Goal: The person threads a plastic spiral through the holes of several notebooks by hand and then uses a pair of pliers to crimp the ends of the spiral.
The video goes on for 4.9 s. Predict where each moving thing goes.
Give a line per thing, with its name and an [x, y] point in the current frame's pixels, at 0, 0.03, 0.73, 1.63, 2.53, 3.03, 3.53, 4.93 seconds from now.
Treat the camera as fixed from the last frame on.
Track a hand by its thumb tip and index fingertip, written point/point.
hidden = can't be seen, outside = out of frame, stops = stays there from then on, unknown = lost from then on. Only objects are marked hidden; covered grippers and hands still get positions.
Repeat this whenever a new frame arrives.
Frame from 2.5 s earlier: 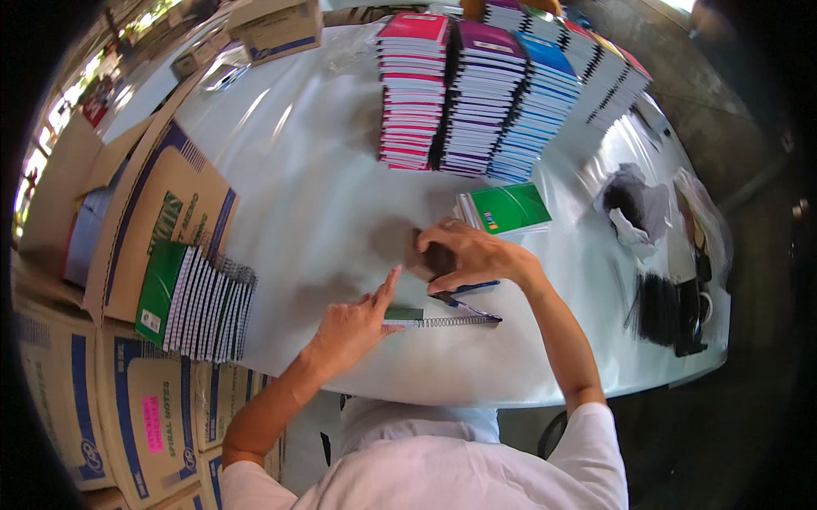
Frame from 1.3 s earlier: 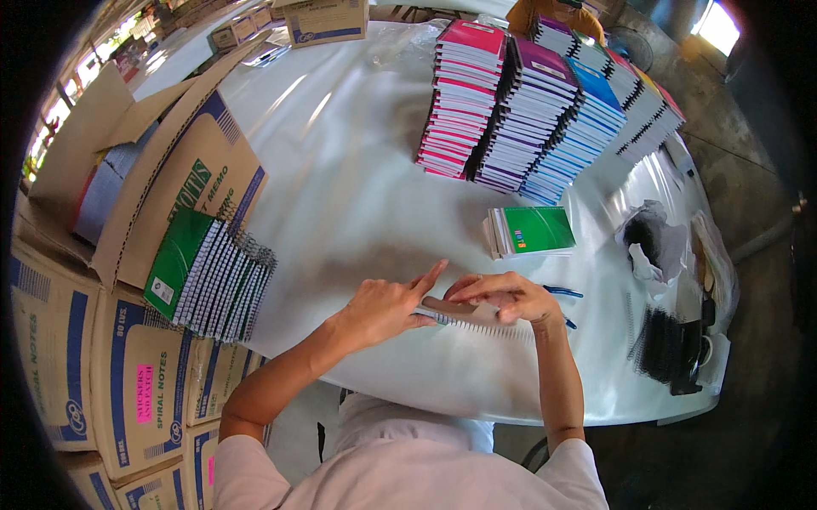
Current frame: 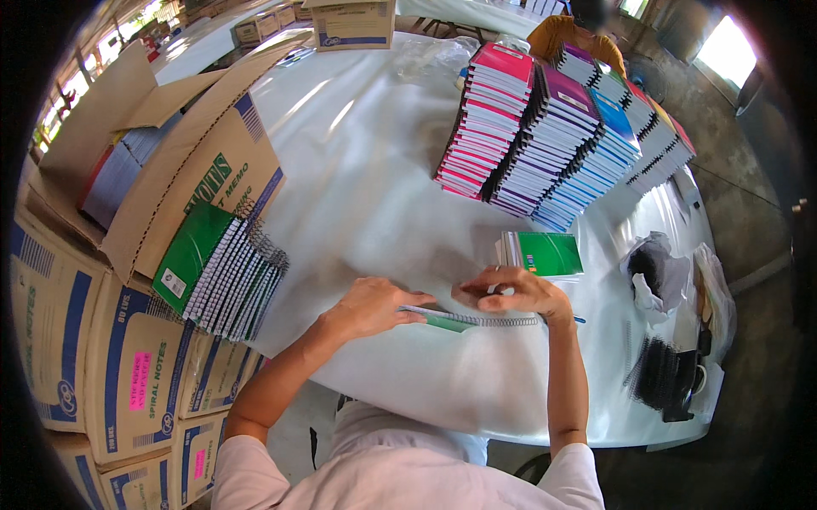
brown rubber pad: [475, 297] [471, 303] [475, 305] [444, 301] [441, 314] [465, 290] [428, 272] [428, 272]
blue-handled pliers: [577, 320] [577, 320] [577, 320] [577, 320] [577, 320] [577, 320] [523, 345] [556, 311]
green notebook: [434, 319] [433, 318] [439, 318] [439, 326] [440, 330] [413, 305] [450, 305] [224, 217]
black plastic spiral: [492, 320] [493, 322] [477, 326] [454, 325] [450, 334] [413, 301] [461, 309] [261, 217]
left hand: [424, 324]/[438, 283] [424, 324]/[438, 282] [428, 323]/[443, 265] [425, 318]/[404, 242] [426, 327]/[408, 254] [398, 305]/[407, 269] [452, 335]/[460, 294] [238, 272]/[244, 215]
right hand: [489, 312]/[467, 291] [487, 316]/[466, 295] [491, 316]/[458, 292] [456, 308]/[433, 286] [450, 319]/[432, 300] [476, 320]/[479, 286] [513, 364]/[514, 337] [557, 323]/[559, 305]

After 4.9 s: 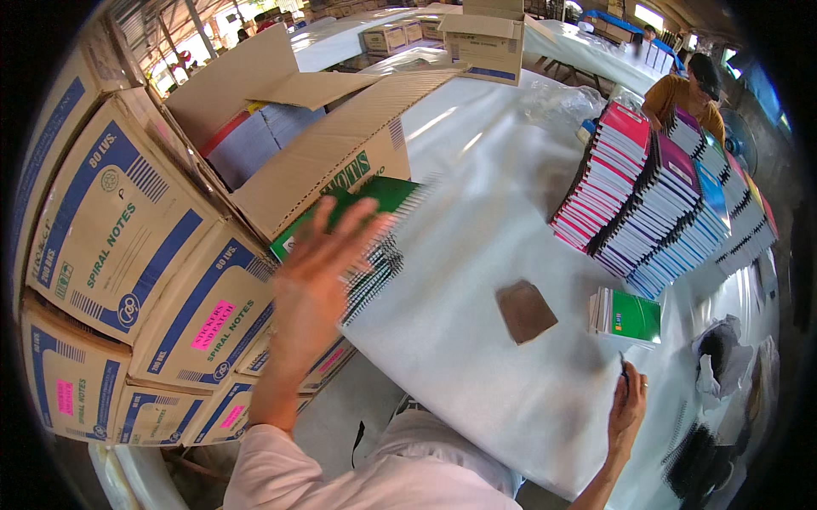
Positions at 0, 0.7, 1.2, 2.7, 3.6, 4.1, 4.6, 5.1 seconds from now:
blue-handled pliers: [624, 370] [633, 393] stops
green notebook: [357, 210] [354, 216] [326, 227] stops
black plastic spiral: [396, 219] [336, 210] [340, 240] hidden hidden hidden hidden hidden
left hand: [359, 262]/[381, 213] [302, 225]/[309, 174] [302, 287]/[311, 256] [544, 350]/[571, 333] [542, 356]/[569, 345] [540, 356]/[567, 346] [576, 346]/[593, 317] [622, 294]/[620, 305]
right hand: [621, 382]/[627, 365] [397, 248]/[396, 205] [522, 280]/[505, 256] [602, 336]/[597, 321] [604, 333]/[598, 320] [607, 338]/[596, 319] [611, 333]/[605, 316] [632, 319]/[633, 306]

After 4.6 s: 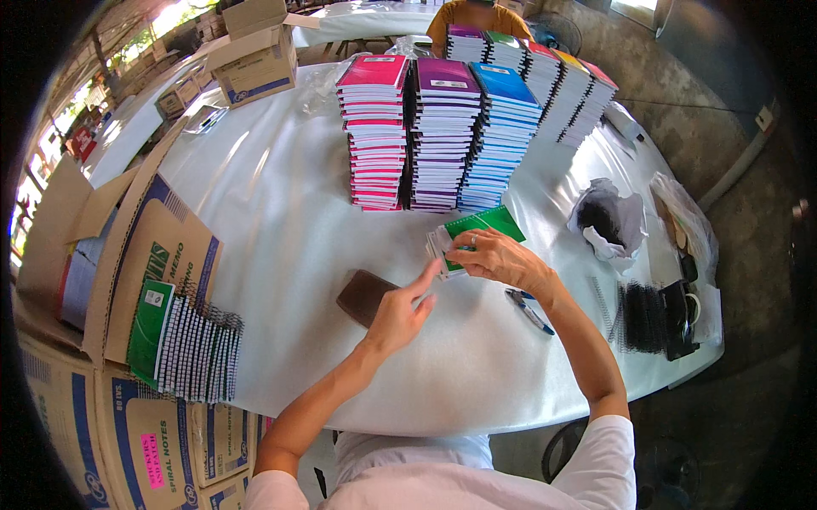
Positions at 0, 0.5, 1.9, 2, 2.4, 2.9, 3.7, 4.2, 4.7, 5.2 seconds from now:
brown rubber pad: [366, 297] [366, 297] [366, 297] [366, 297] [366, 297] [366, 297] [366, 297] [332, 284] [364, 305] [439, 338]
green notebook: [485, 229] [482, 232] [423, 341] [440, 342] [424, 353] [424, 346] [393, 347] [373, 373] [383, 377] [379, 358]
black plastic spiral: hidden hidden hidden hidden [605, 303] [488, 337] [475, 347] [458, 375] [465, 396] [449, 368]
left hand: [436, 301]/[438, 265] [456, 228]/[464, 237] [411, 339]/[365, 281] [443, 350]/[430, 290] [415, 358]/[435, 329] [422, 351]/[432, 317] [434, 354]/[443, 319] [429, 388]/[450, 355] [410, 400]/[433, 375] [401, 373]/[396, 323]
right hand: [467, 268]/[450, 257] [480, 245]/[475, 232] [429, 350]/[438, 337] [427, 352]/[435, 334] [600, 290]/[606, 280] [465, 340]/[462, 328] [444, 349]/[445, 335] [386, 289]/[361, 278] [402, 320]/[378, 292] [485, 348]/[452, 335]

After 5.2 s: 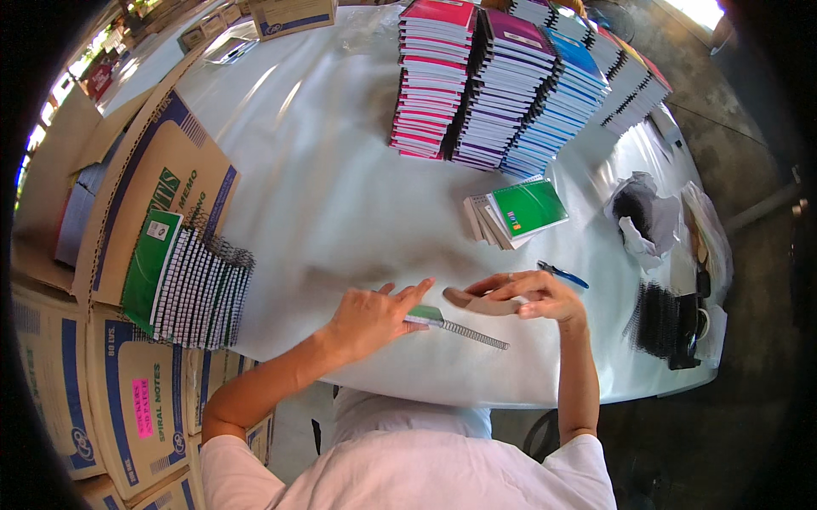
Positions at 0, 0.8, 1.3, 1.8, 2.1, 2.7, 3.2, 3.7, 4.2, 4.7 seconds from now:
brown rubber pad: [483, 302] [472, 273] [487, 278] [487, 278] [487, 278] [487, 278] [487, 278] [487, 278] [487, 278] [479, 281]
green notebook: [411, 315] [424, 304] [403, 301] [409, 305] [409, 303] [408, 302] [406, 300] [403, 299] [402, 303] [398, 324]
black plastic spiral: [474, 334] [479, 319] [486, 313] [489, 311] [474, 310] [480, 302] [475, 313] [471, 307] [478, 317] [462, 346]
left hand: [422, 332]/[426, 278] [438, 312]/[451, 277] [429, 318]/[447, 280] [436, 323]/[457, 294] [435, 317]/[451, 286] [436, 313]/[447, 277] [434, 311]/[445, 272] [427, 309]/[443, 270] [432, 305]/[445, 270] [414, 338]/[433, 311]
right hand: [521, 320]/[486, 300] [461, 327]/[469, 302] [462, 320]/[459, 305] [464, 325]/[458, 311] [453, 317]/[458, 300] [456, 307]/[452, 294] [451, 308]/[448, 293] [447, 306]/[446, 289] [441, 313]/[445, 299] [485, 308]/[474, 281]

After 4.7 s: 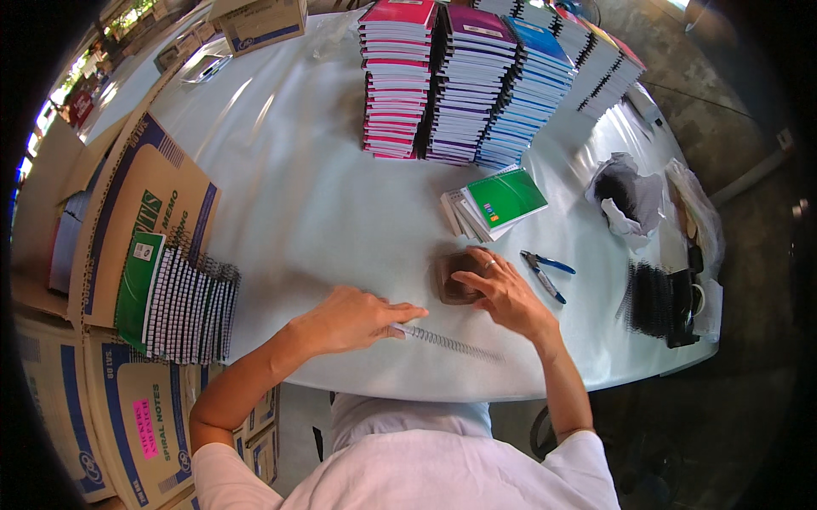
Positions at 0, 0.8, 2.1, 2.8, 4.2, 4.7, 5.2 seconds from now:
brown rubber pad: [461, 277] [442, 316] [416, 268] [389, 261] [412, 233] stops
blue-handled pliers: [545, 272] [545, 272] [545, 272] [545, 272] [518, 293] [403, 323] [508, 284]
green notebook: [383, 326] [401, 319] [392, 286] [381, 279] [386, 275] [386, 272] [146, 273]
black plastic spiral: [449, 343] [456, 338] [435, 291] [414, 284] [394, 280] [397, 274] [152, 281]
left hand: [401, 339]/[417, 310] [412, 334]/[425, 259] [396, 296]/[385, 222] [387, 281]/[346, 212] [393, 303]/[381, 261] [387, 300]/[385, 261] [176, 329]/[143, 267]
right hand: [470, 303]/[456, 277] [467, 322]/[443, 301] [420, 283]/[398, 264] [396, 271]/[384, 254] [500, 304]/[496, 278] [409, 338]/[401, 318] [520, 286]/[517, 273]

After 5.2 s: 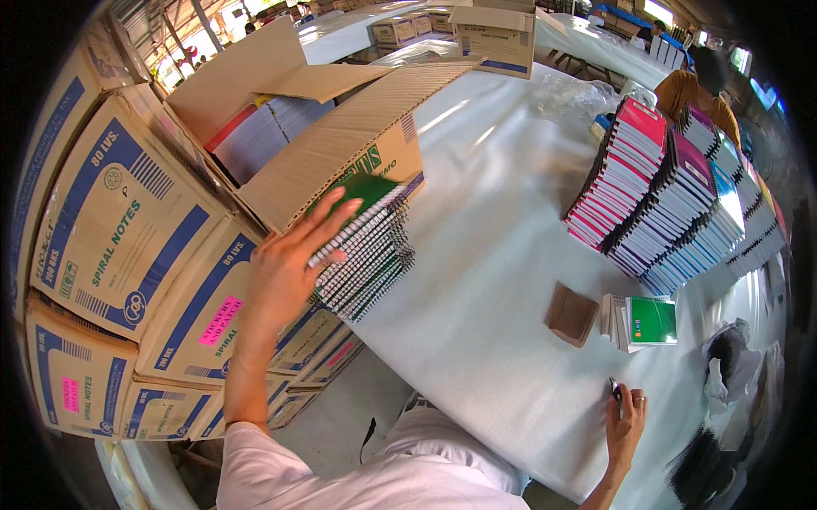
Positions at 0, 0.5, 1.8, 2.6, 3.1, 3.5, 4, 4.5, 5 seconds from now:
green notebook: [355, 210] [330, 212] stops
green notebook: [652, 321] [644, 314] [664, 315] [661, 316] [667, 314] [669, 323] [569, 372] [565, 384] [563, 384]
left hand: [355, 274]/[361, 205] [394, 305]/[393, 245] [556, 368]/[586, 349] [561, 378]/[587, 357] [634, 317]/[639, 325] [631, 323]/[635, 320] [531, 365]/[550, 304] [562, 390]/[591, 335] [542, 389]/[576, 361]
right hand: [621, 398]/[625, 386] [662, 321]/[668, 324] [628, 354]/[615, 340] [631, 343]/[620, 328] [644, 345]/[648, 327] [664, 346]/[695, 327] [560, 388]/[575, 380] [547, 395]/[561, 382] [693, 433]/[698, 435]

